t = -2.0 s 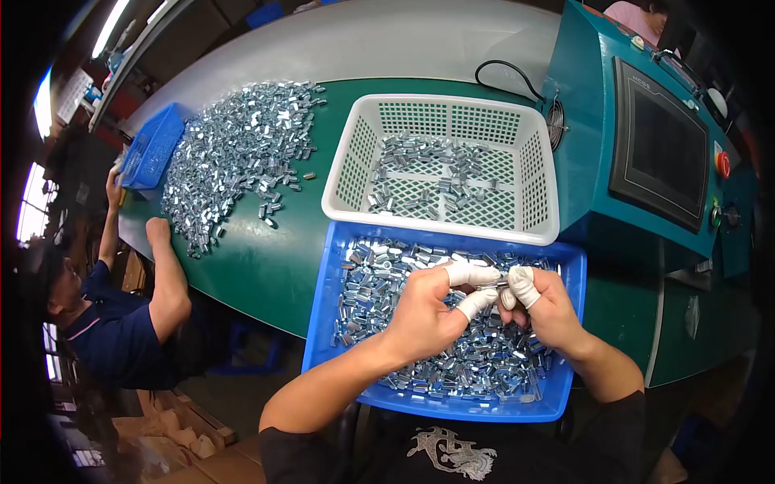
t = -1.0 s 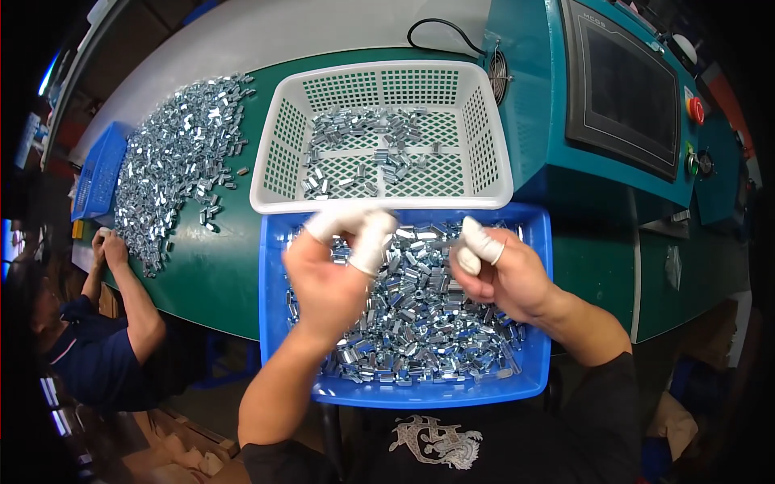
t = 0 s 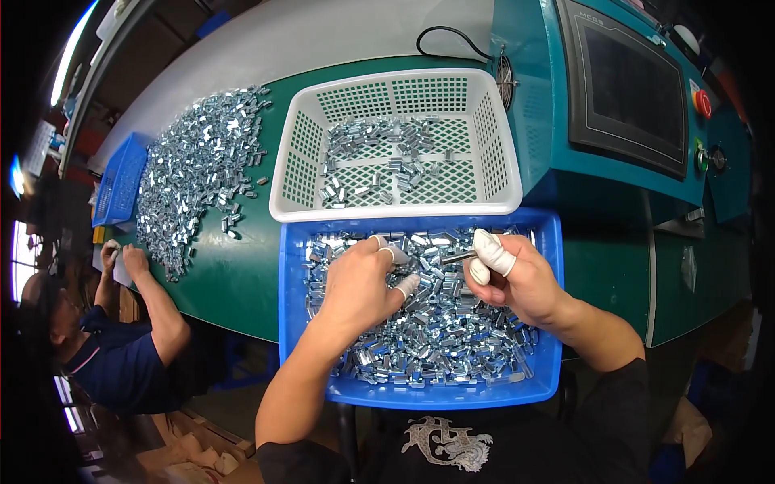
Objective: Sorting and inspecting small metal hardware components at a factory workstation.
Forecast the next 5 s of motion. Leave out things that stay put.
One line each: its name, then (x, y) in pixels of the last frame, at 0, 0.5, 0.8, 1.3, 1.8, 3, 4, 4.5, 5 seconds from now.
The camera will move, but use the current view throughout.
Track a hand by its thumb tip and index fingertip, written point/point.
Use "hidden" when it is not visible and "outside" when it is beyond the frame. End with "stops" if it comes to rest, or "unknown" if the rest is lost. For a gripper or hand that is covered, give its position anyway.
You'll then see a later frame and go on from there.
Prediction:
thin metal gauge rod: (459, 257) (452, 257) (449, 250) (445, 265) (449, 266) (461, 244) (458, 248) (455, 257) (461, 260)
small silver sleeve nut: hidden (412, 272) (419, 255) (431, 270) (431, 272) hidden hidden hidden hidden
left hand: (410, 278)/(396, 265) (411, 280)/(407, 267) (411, 270)/(412, 247) (429, 279)/(427, 266) (432, 276)/(422, 271) (394, 234)/(380, 225) (430, 282)/(424, 266) (432, 268)/(439, 258) (456, 274)/(450, 252)
right hand: (479, 235)/(483, 278) (476, 234)/(475, 279) (471, 234)/(472, 277) (457, 256)/(464, 286) (462, 252)/(472, 293) (481, 221)/(485, 266) (479, 224)/(484, 270) (471, 242)/(478, 280) (476, 240)/(479, 280)

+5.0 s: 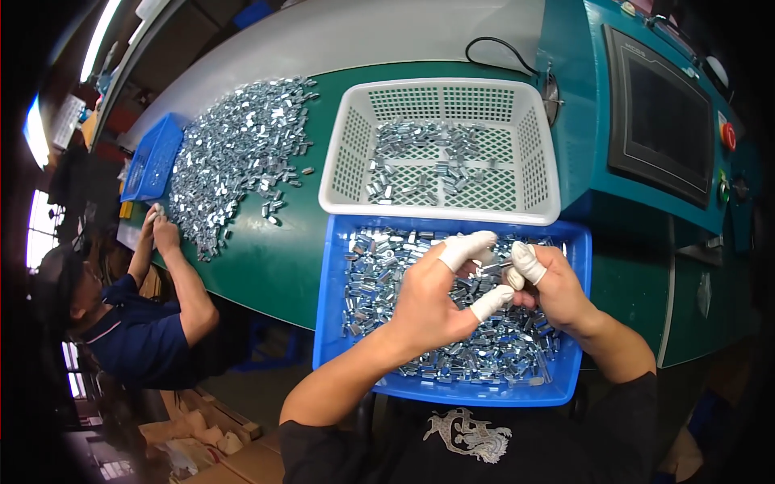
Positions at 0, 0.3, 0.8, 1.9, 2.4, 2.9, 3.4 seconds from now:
thin metal gauge rod: (499, 265) (498, 262) (514, 235) (514, 255) (512, 259) (513, 265) (523, 256)
small silver sleeve nut: (487, 269) (488, 264) (478, 241) hidden hidden hidden hidden
left hand: (495, 277)/(492, 257) (488, 267)/(485, 259) (475, 251)/(478, 235) (453, 257)/(450, 244) (493, 273)/(493, 257) (499, 281)/(495, 266) (504, 273)/(492, 267)
right hand: (515, 248)/(514, 285) (513, 246)/(512, 287) (536, 218)/(531, 261) (535, 236)/(526, 274) (532, 243)/(529, 276) (524, 250)/(524, 279) (534, 246)/(526, 270)

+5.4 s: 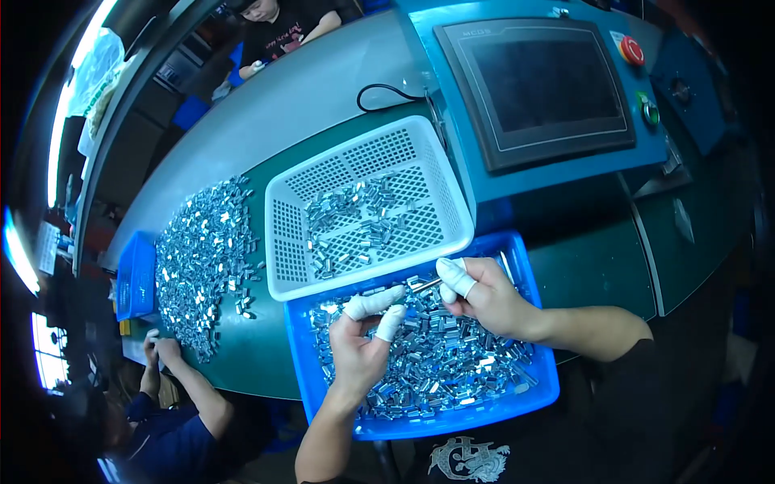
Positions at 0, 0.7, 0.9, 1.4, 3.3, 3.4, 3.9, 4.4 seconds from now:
thin metal gauge rod: (427, 284) (426, 298) (432, 299) (433, 304) (429, 296) (429, 292) (422, 295) (433, 312)
small silver sleeve nut: (402, 299) (413, 305) (421, 305) (420, 308) hidden hidden hidden hidden
small silver sleeve nut: hidden hidden hidden hidden hidden hidden (408, 304) (429, 316)
left hand: (399, 312)/(395, 301) (408, 317)/(404, 304) (424, 315)/(422, 306) (426, 321)/(412, 302) (418, 307)/(410, 292) (414, 307)/(408, 291) (418, 309)/(405, 299) (432, 327)/(422, 314)
right hand: (442, 267)/(450, 301) (429, 285)/(440, 310) (440, 289)/(452, 312) (434, 278)/(442, 320) (441, 269)/(456, 309) (441, 264)/(456, 306) (434, 275)/(448, 308) (432, 301)/(450, 331)

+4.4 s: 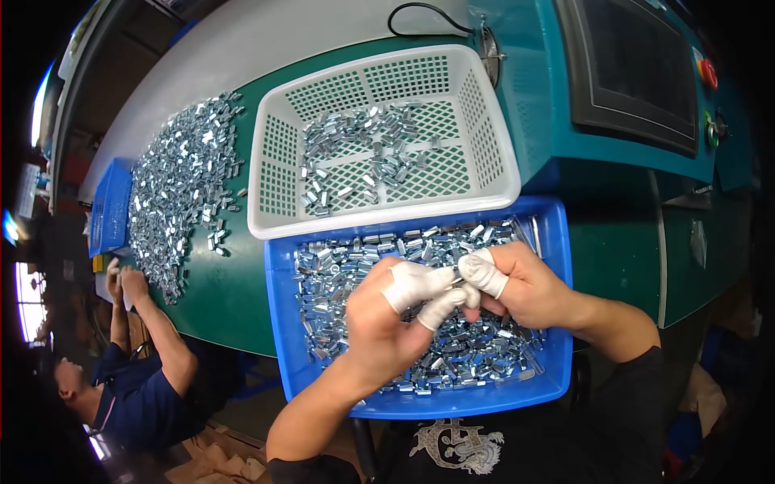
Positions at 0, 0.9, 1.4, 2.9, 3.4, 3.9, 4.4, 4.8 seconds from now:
thin metal gauge rod: (460, 278) (468, 251) (471, 236) (483, 250) (476, 244) (478, 228) (482, 236) (461, 236)
left hand: (453, 296)/(448, 280) (461, 290)/(450, 263) (393, 233)/(385, 227) (469, 274)/(456, 251) (455, 265)/(446, 254) (446, 265)/(428, 236) (436, 269)/(428, 254) (410, 283)/(409, 271)
right hand: (463, 265)/(475, 305) (470, 237)/(490, 295) (493, 206)/(493, 260) (487, 227)/(490, 267) (487, 222)/(491, 264) (501, 205)/(500, 246) (507, 215)/(505, 259) (486, 213)/(483, 257)

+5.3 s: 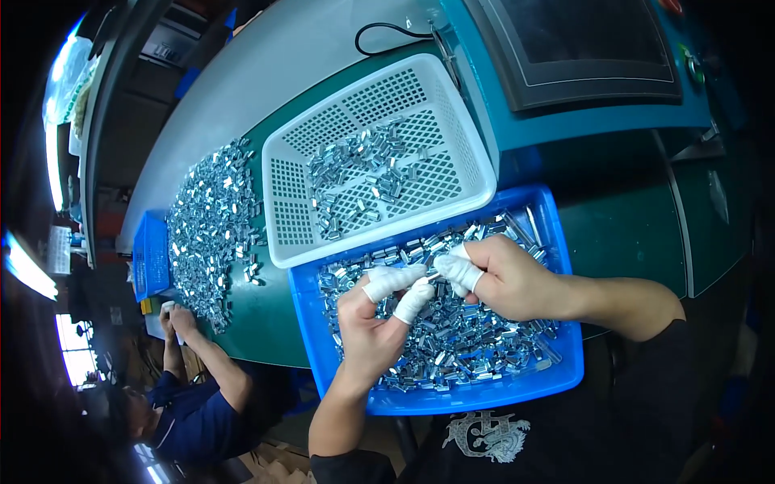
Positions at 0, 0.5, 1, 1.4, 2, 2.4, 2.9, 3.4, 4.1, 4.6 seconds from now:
thin metal gauge rod: (436, 277) (450, 276) (446, 271) (452, 255) (444, 273) (440, 259) (447, 270) (447, 269) (447, 268) (442, 254)
small silver sleeve nut: hidden hidden hidden hidden hidden (409, 264) (435, 278) (440, 293) hidden hidden
left hand: (426, 294)/(419, 272) (450, 298)/(430, 273) (425, 288)/(409, 265) (397, 265)/(391, 259) (409, 276)/(396, 270) (413, 275)/(402, 253) (439, 287)/(427, 272) (454, 301)/(440, 280) (417, 280)/(404, 270) (422, 281)/(412, 267)
right hand: (445, 263)/(463, 290) (447, 242)/(483, 293) (455, 234)/(493, 291) (464, 220)/(491, 280) (459, 236)/(484, 294) (457, 234)/(474, 277) (451, 247)/(474, 291) (449, 256)/(456, 306) (459, 237)/(479, 282) (458, 228)/(476, 273)

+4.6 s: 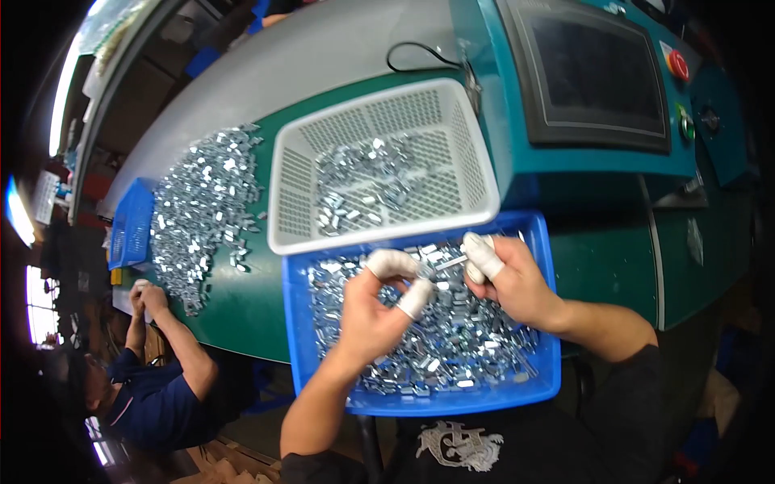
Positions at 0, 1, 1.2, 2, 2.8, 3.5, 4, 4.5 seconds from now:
thin metal gauge rod: (452, 261) hidden hidden (484, 257) (475, 260) (479, 267) (478, 252) (478, 250)
small silver sleeve nut: (425, 272) (447, 299) (445, 302) hidden hidden hidden hidden hidden
left hand: (427, 285)/(419, 271) (454, 306)/(446, 287) (453, 306)/(444, 289) (413, 272)/(416, 265) (460, 279)/(457, 273) (452, 282)/(444, 275) (433, 267)/(428, 251) (443, 289)/(428, 282)
right hand: (471, 240)/(478, 283) (450, 267)/(474, 312) (454, 268)/(473, 311) (495, 231)/(504, 273) (489, 245)/(493, 273) (490, 252)/(488, 274) (496, 231)/(498, 269) (497, 225)/(501, 264)

